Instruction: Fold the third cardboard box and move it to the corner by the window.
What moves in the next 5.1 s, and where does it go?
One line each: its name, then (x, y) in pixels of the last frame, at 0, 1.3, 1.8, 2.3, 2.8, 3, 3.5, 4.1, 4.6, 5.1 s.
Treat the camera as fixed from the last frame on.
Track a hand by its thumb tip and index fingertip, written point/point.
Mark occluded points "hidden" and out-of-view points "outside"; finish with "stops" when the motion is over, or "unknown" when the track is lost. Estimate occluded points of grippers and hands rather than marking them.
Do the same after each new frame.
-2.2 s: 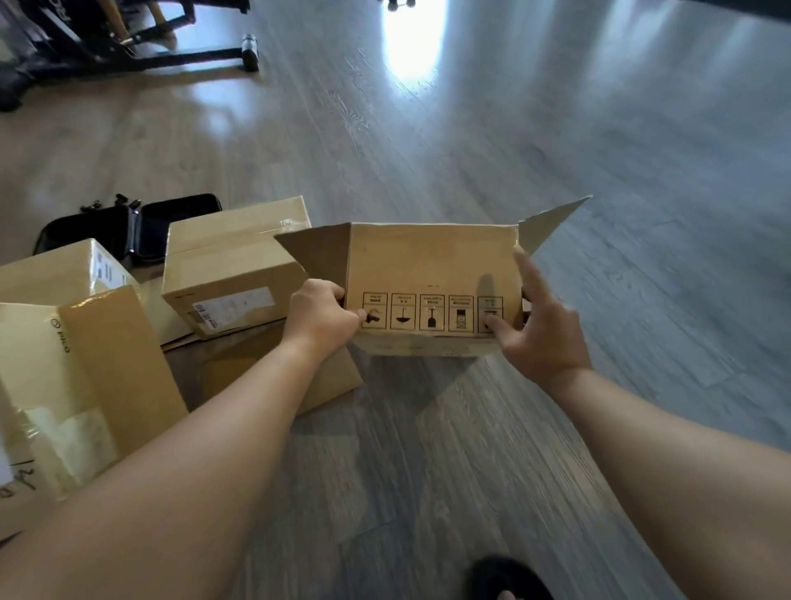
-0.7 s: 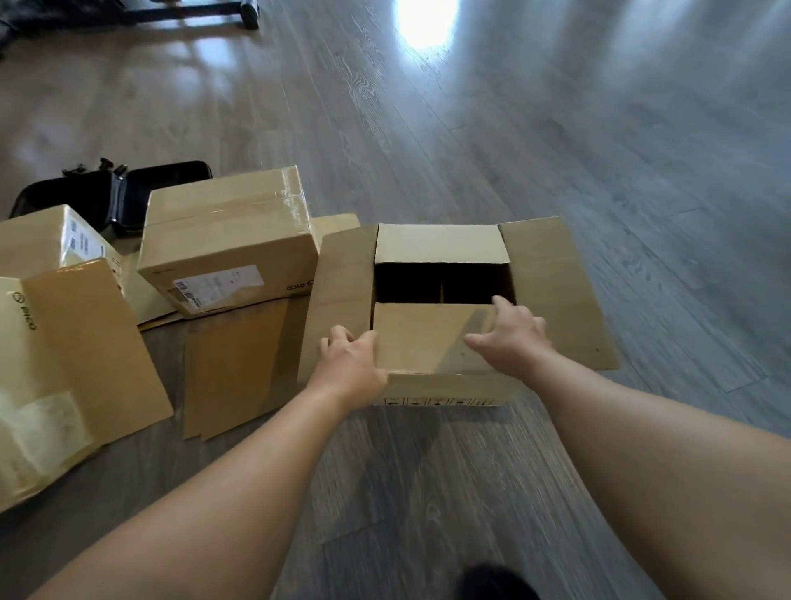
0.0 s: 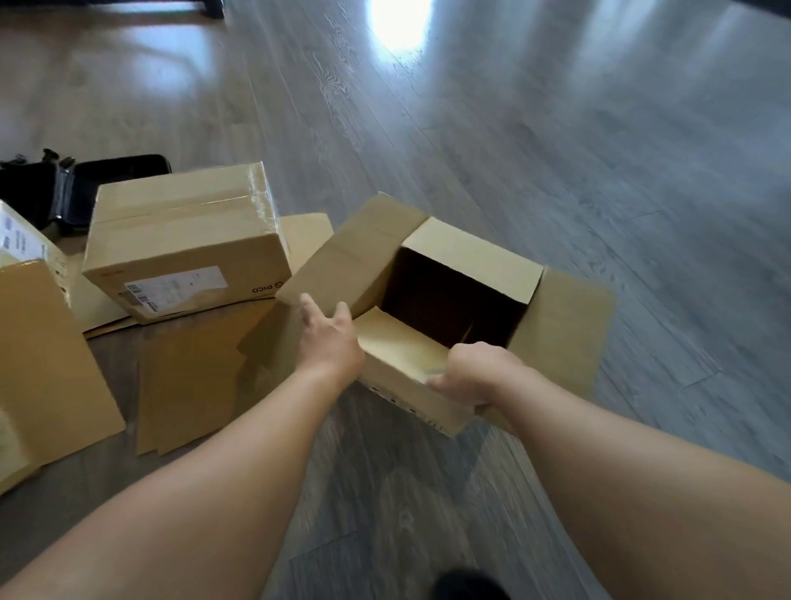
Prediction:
brown PICO cardboard box with shipping label: (445, 324) (447, 353) (438, 355) (431, 351) (437, 349) (444, 349) (476, 312) (473, 302) stops
left hand: (345, 341)/(343, 319) (384, 395)/(349, 311) (427, 378)/(428, 366) (370, 335)/(369, 322) (341, 384)/(317, 354) (365, 389)/(338, 347) (389, 363)/(379, 341) (196, 437)/(182, 442) (175, 439)/(170, 448) (139, 454)/(141, 451)
right hand: (431, 377)/(460, 381) (543, 387)/(558, 361) (520, 390)/(523, 354) (522, 391)/(528, 363) (493, 388)/(530, 349) (491, 415)/(529, 362) (467, 357)/(479, 327) (291, 394)/(300, 385) (288, 401)/(301, 391) (291, 409)/(305, 385)

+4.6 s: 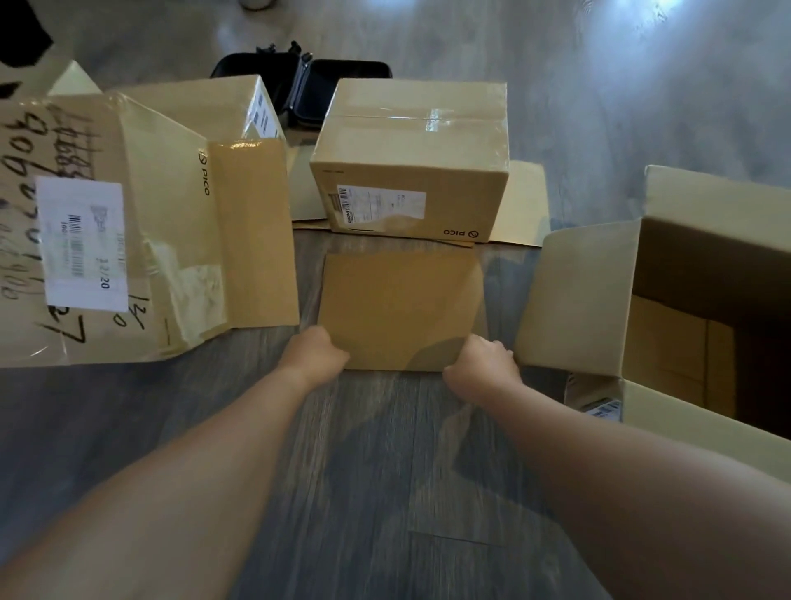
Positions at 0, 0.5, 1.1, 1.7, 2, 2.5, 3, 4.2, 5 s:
brown PICO cardboard box with shipping label: (698, 334) (698, 334) (698, 334) (698, 334) (698, 334) (698, 334) (682, 346) (658, 324) (641, 308)
stack of flat cardboard sheets: (399, 310) (398, 322) (384, 286) (391, 187) (553, 208) (788, 332) (695, 353) (695, 353) hidden
left hand: (338, 356)/(332, 362) (310, 358)/(314, 357) (289, 325)/(288, 312) (286, 243)/(293, 226) (435, 244)/(433, 244) (680, 353)/(633, 328) (610, 351)/(613, 332) (633, 335)/(634, 282) (552, 313)/(558, 310)
right hand: (452, 367)/(467, 361) (453, 377)/(473, 357) (448, 327)/(471, 313) (488, 251)/(512, 236) (650, 275)/(669, 267) outside outside outside outside

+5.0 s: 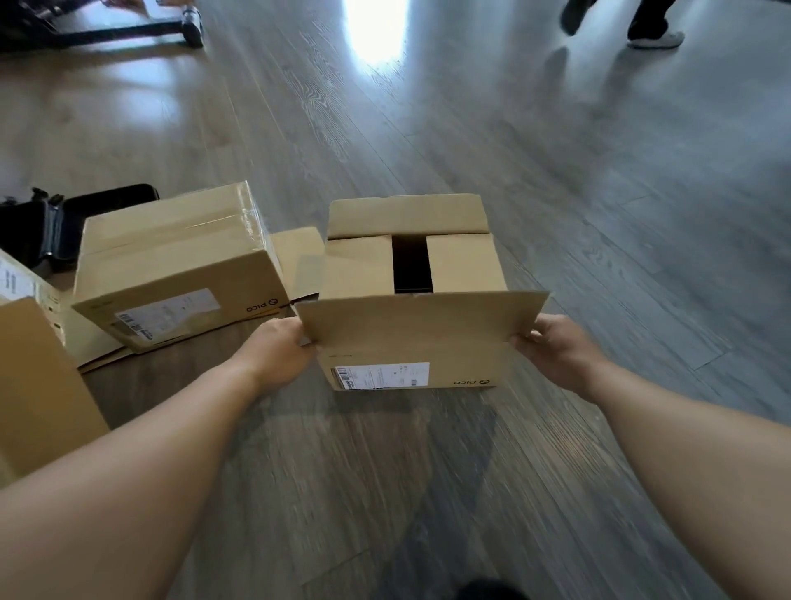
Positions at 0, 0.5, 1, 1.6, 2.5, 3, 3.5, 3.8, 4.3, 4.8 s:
brown PICO cardboard box with shipping label: (414, 303) (410, 317) (416, 325) (420, 325) (431, 343) (385, 333) (147, 288) hidden hidden hidden
left hand: (321, 343)/(329, 338) (328, 339)/(312, 305) (323, 359)/(325, 321) (345, 351)/(334, 317) (361, 354)/(355, 302) (327, 333)/(302, 304) (19, 324)/outside unknown
right hand: (512, 339)/(499, 331) (488, 343)/(499, 302) (472, 310)/(494, 290) (479, 263)/(489, 261) (492, 343)/(507, 314) (440, 311)/(457, 286) (233, 237)/(262, 202) unknown

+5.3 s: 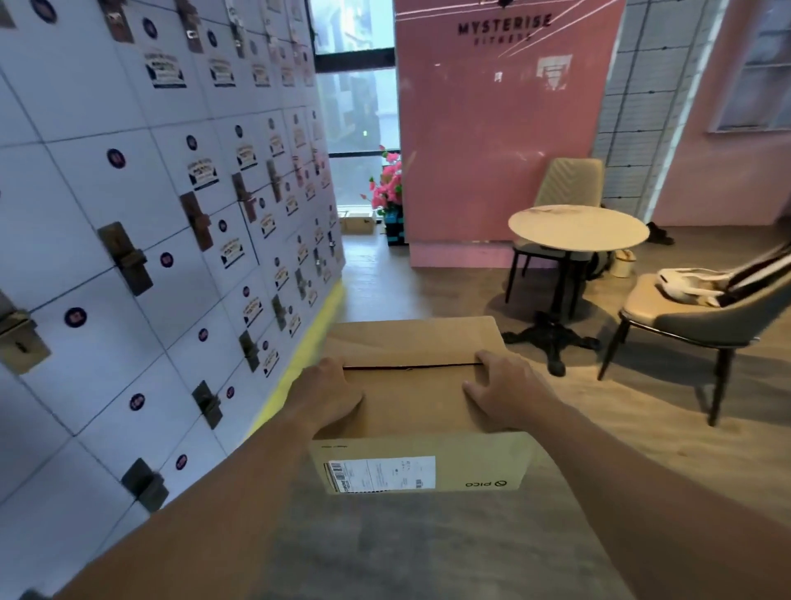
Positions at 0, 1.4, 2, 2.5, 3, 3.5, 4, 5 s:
brown PICO cardboard box with shipping label: (418, 402) (380, 191) (371, 170) (365, 159) (356, 152) (348, 148) (337, 157) (333, 192)
left hand: (351, 384)/(351, 373) (363, 189)/(359, 189) (358, 170)/(354, 171) (354, 160)/(351, 162) (343, 154)/(341, 154) (338, 150)/(335, 151) (328, 159)/(325, 159) (325, 193)/(322, 192)
right hand: (460, 373)/(475, 351) (393, 184)/(398, 183) (381, 166)/(385, 166) (374, 156)/(377, 156) (363, 151)/(367, 149) (354, 147)/(357, 146) (345, 156)/(347, 156) (340, 194)/(343, 194)

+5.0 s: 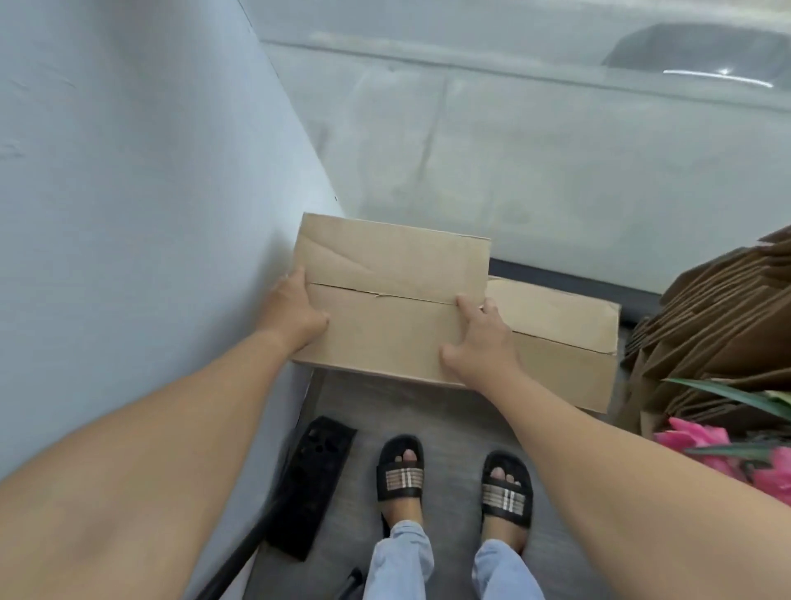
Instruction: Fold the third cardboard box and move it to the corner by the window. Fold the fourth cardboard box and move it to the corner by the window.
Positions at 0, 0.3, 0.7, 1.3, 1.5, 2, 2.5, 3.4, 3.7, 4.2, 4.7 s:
brown PICO cardboard box with shipping label: (389, 298) (390, 293) (386, 290) (407, 307) (407, 307) (407, 307) hidden hidden hidden hidden hidden
left hand: (329, 315)/(310, 284) (336, 307)/(316, 266) (330, 303)/(313, 264) (374, 260)/(348, 248) (437, 202)/(408, 216) unknown
right hand: (444, 348)/(457, 301) (435, 344)/(453, 294) (432, 342)/(445, 290) (479, 274)/(496, 262) (599, 214)/(605, 208) unknown

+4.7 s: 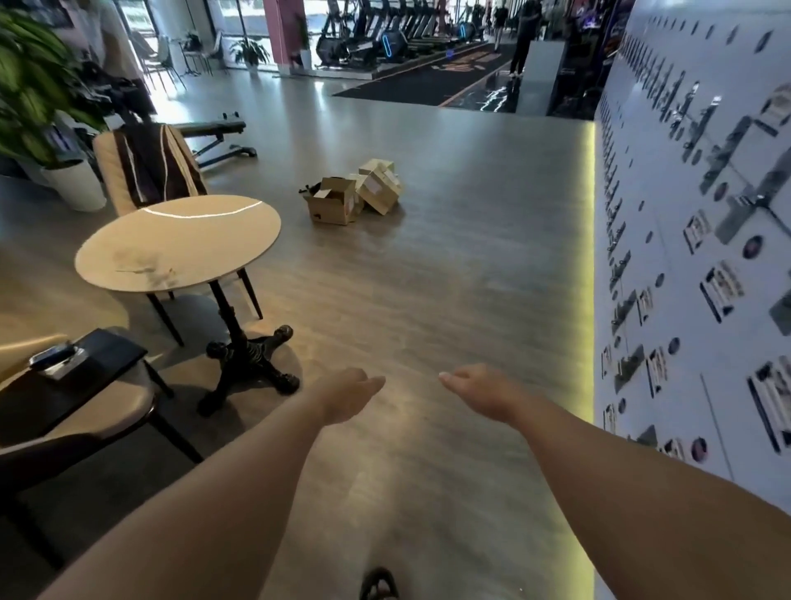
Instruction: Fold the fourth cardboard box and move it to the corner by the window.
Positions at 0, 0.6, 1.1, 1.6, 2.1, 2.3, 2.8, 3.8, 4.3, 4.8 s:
left hand: (384, 375)/(368, 390) (391, 220)/(381, 235) (412, 161)/(402, 174) (418, 127)/(409, 137) (426, 113)/(419, 123) (421, 110)/(415, 120) (408, 101)/(404, 110) (381, 140)/(379, 149) (384, 171)/(382, 179) (387, 175)/(383, 180)
right hand: (439, 373)/(451, 391) (432, 223)/(439, 240) (440, 167)/(445, 179) (442, 136)/(447, 148) (447, 112)/(451, 123) (440, 107)/(446, 118) (426, 98)/(428, 110) (391, 135)/(391, 140) (393, 163)/(392, 167) (393, 172)/(393, 174)

